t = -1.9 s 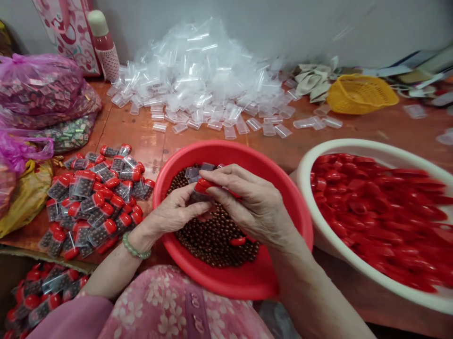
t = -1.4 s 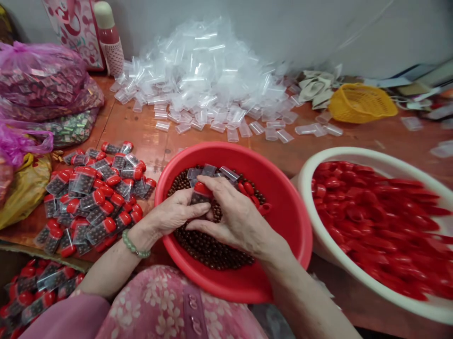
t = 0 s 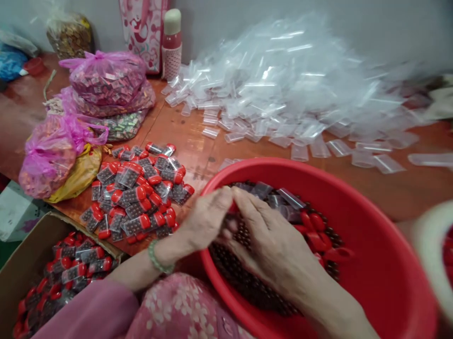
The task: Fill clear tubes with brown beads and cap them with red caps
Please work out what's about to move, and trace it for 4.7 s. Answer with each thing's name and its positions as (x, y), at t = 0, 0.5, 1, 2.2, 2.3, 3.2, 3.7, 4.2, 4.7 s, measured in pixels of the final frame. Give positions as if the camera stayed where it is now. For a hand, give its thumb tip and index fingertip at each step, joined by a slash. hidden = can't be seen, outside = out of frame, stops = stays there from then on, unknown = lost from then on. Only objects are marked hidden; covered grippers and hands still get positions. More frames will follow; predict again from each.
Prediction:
clear plastic tube: (176, 194) (130, 173) stops
red cap: (179, 183) (133, 162) stops
clear plastic tube: hidden (270, 210) (245, 201) hidden hidden (250, 246) (257, 227) (265, 218) (252, 212)
red cap: hidden hidden hidden hidden hidden hidden hidden (299, 223) (320, 229)
right hand: (227, 228)/(232, 190) (274, 214)/(268, 206) (250, 206)/(244, 195) (220, 205)/(213, 195) (222, 208)/(216, 200) (238, 232)/(234, 231) (283, 234)/(283, 233) (304, 217)/(301, 220) (337, 223)/(326, 224)

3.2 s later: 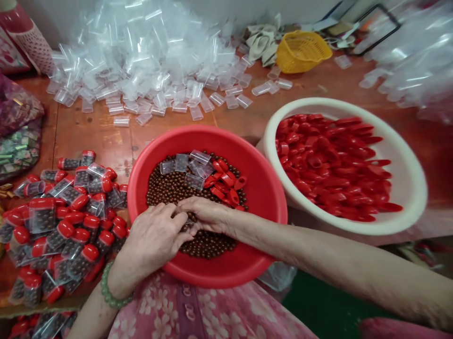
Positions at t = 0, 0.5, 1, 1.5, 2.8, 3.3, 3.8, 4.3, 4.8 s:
clear plastic tube: (188, 222) (178, 211) (175, 204) (168, 201) (170, 196) (175, 204) (169, 206) (167, 210) (167, 202)
red cap: hidden hidden (211, 182) (209, 193) (195, 170) (182, 188) (171, 188) (171, 189) (171, 193)
left hand: (190, 234)/(187, 217) (186, 218)/(187, 210) (192, 217)/(188, 209) (188, 205)/(180, 198) (188, 203)/(187, 196) (194, 216)/(194, 205) (169, 198)/(183, 203) (168, 199)/(180, 205) (184, 210)/(187, 210)
right hand: (177, 215)/(174, 216) (205, 196)/(206, 194) (211, 176)/(212, 178) (213, 186)/(213, 185) (195, 173)/(191, 159) (183, 191)/(179, 183) (166, 208)/(170, 182) (158, 214)/(163, 183) (173, 197)/(169, 195)

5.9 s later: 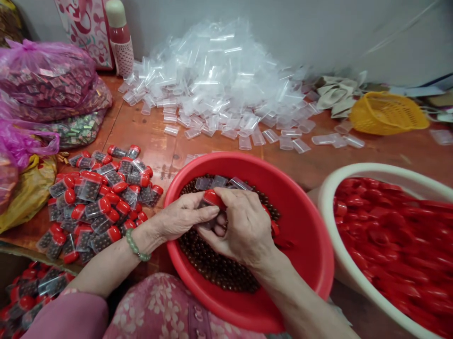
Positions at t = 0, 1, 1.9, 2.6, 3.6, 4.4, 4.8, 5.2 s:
clear plastic tube: (207, 212) (182, 235) hidden hidden hidden hidden hidden hidden
red cap: (213, 198) (185, 222) hidden hidden hidden hidden hidden hidden
clear plastic tube: hidden hidden (234, 185) (213, 194) (209, 245) (220, 225) (216, 213) (213, 208)
left hand: (226, 212)/(226, 214) (179, 205)/(184, 219) (89, 192)/(86, 170) (198, 184)/(205, 182) (214, 228)/(221, 215) (221, 230)/(233, 223) (221, 222)/(228, 214) (217, 217)/(221, 209)
right hand: (200, 217)/(208, 190) (189, 230)/(185, 207) (231, 197)/(226, 195) (204, 187)/(205, 184) (194, 234)/(197, 235) (228, 232)/(224, 233) (243, 212)/(240, 208) (241, 208)/(239, 205)

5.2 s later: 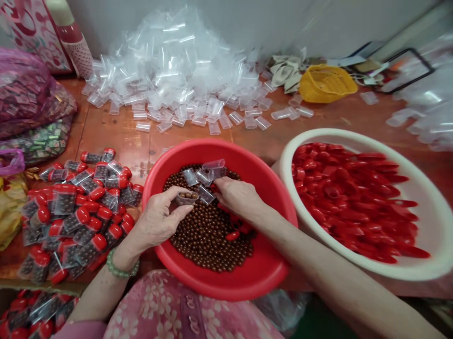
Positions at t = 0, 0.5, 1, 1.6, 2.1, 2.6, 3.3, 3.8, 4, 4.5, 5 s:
clear plastic tube: (187, 199) (184, 199) (180, 195) (183, 199) (173, 194) (176, 190) (191, 194) (205, 198) (204, 199) (197, 205) (192, 200)
red cap: hidden (222, 179) (211, 191) (209, 186) (189, 194) (217, 181) (232, 176) (221, 178) (219, 179) (197, 185) (193, 187)
left hand: (191, 206)/(195, 198) (203, 210)/(196, 197) (202, 208)/(190, 193) (209, 218)/(194, 194) (196, 200)/(184, 189) (176, 182)/(190, 182) (207, 205)/(210, 191) (220, 208)/(218, 194) (218, 209)/(216, 195) (208, 213)/(211, 208) (208, 205)/(202, 204)
right hand: (218, 193)/(216, 191) (218, 184)/(221, 171) (203, 191)/(205, 184) (208, 170)/(206, 173) (185, 196)/(177, 184) (205, 179)/(205, 172) (236, 175)/(232, 162) (226, 178)/(227, 168) (224, 180)/(226, 172) (199, 185)/(199, 180) (195, 186)/(193, 185)

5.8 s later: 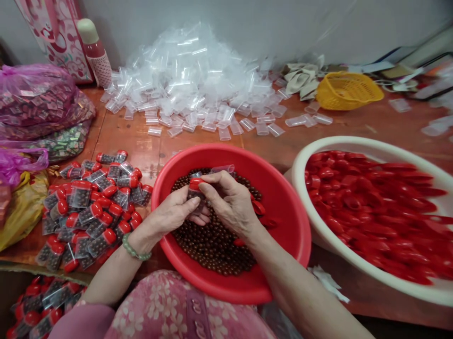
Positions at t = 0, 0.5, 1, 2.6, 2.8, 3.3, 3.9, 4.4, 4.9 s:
bunch of red-capped bead tubes: hidden hidden hidden hidden hidden hidden hidden (95, 253) (99, 244)
left hand: (210, 199)/(210, 198) (206, 197)/(205, 206) (195, 184)/(203, 194) unknown
right hand: (198, 188)/(199, 184) (187, 205)/(189, 175) (189, 199)/(202, 170) (183, 224)/(178, 196) (186, 221)/(179, 205) (196, 211)/(191, 202) (129, 262)/(117, 228) (136, 283)/(135, 235) (111, 261)/(109, 229)

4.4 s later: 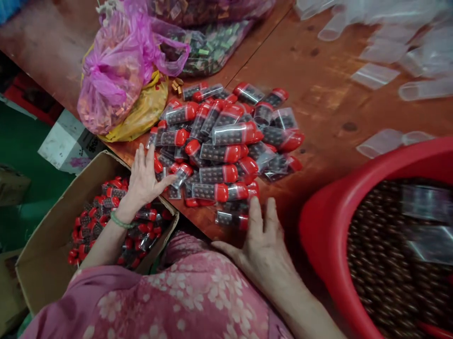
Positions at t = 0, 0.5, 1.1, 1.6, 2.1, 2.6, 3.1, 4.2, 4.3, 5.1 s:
bunch of red-capped bead tubes: (185, 186) (198, 181) (193, 169) (182, 168) (125, 208) hidden hidden hidden hidden hidden
bunch of red-capped bead tubes: hidden hidden hidden hidden (188, 171) (188, 171) (188, 171) (182, 168) (179, 168) (134, 201)
cardboard box: (93, 231) (93, 231) (93, 231) (93, 231) (93, 231) (103, 226) (110, 236) (106, 225) stops
left hand: (176, 178)/(151, 146) (192, 167)/(164, 142) (189, 160)/(181, 149) (172, 157)/(175, 150) (128, 206)/(133, 193) (186, 225)/(174, 227) (183, 239)/(184, 245) (166, 142)/(156, 123) (167, 137)/(163, 128) (136, 195)/(147, 191)
right hand: (214, 238)/(254, 198) (196, 203)/(232, 171) (192, 190)/(212, 159) (175, 180)/(182, 154) (147, 228)/(131, 207) (189, 220)/(178, 207) (194, 212)/(185, 200) (188, 201)/(202, 164) (184, 197)/(190, 165) (126, 233)/(114, 225)

